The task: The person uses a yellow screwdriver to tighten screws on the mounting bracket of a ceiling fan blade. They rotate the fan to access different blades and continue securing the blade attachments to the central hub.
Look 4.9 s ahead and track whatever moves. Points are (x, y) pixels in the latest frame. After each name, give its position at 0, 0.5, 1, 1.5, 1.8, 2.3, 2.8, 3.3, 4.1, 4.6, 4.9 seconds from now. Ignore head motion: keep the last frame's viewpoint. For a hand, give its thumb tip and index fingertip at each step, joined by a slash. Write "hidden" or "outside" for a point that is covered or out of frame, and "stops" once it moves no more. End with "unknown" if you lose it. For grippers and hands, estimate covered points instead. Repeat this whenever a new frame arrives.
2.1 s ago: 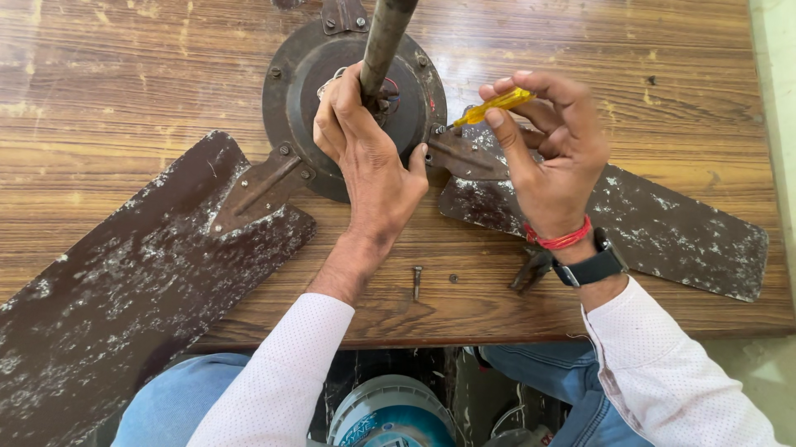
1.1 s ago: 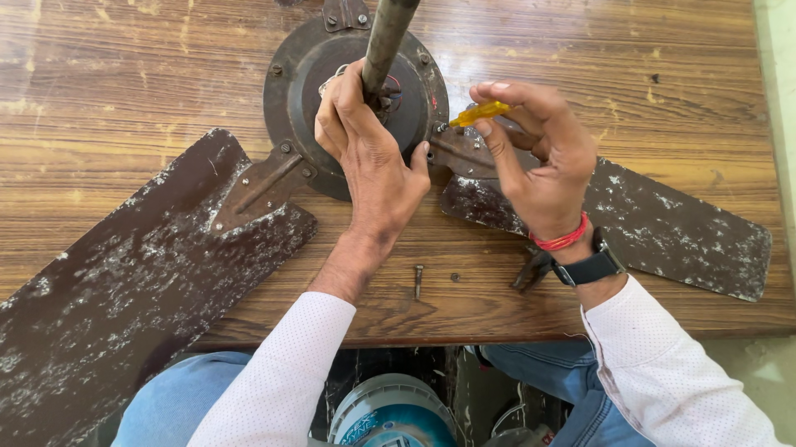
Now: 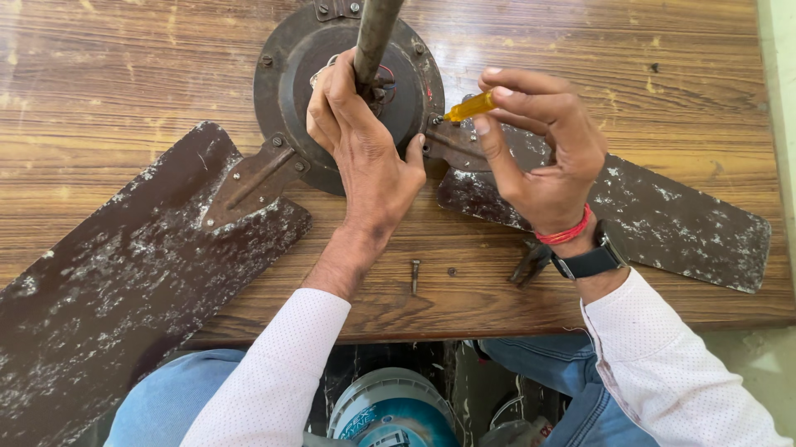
right hand: (480, 115)/(497, 97) (481, 117)/(499, 99) (479, 115)/(498, 103) (478, 116)/(495, 108) (483, 116)/(497, 108) (483, 113)/(500, 109) (484, 112)/(501, 108) (481, 114)/(497, 112) (482, 113)/(497, 113) (481, 111)/(497, 110) (485, 114)/(500, 117)

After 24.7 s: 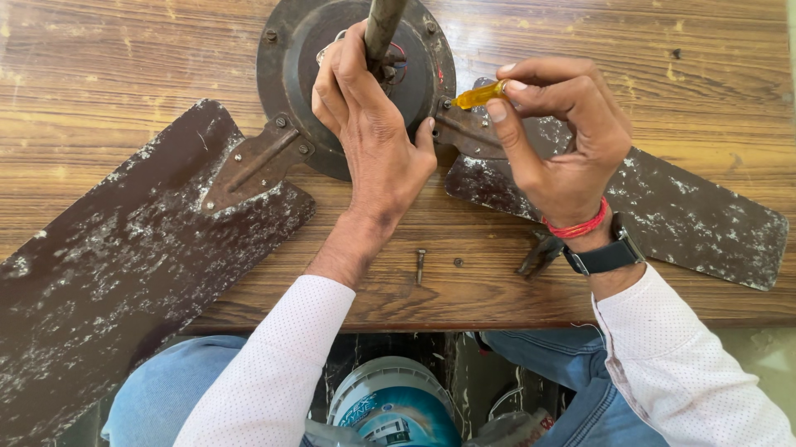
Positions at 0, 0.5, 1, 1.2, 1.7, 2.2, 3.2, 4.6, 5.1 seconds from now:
right hand: (494, 99)/(516, 99) (495, 96)/(516, 101) (494, 97)/(516, 100) (498, 95)/(517, 99) (497, 95)/(517, 97) (498, 95)/(518, 96) (497, 97)/(518, 98) (500, 94)/(522, 86) (502, 95)/(524, 85)

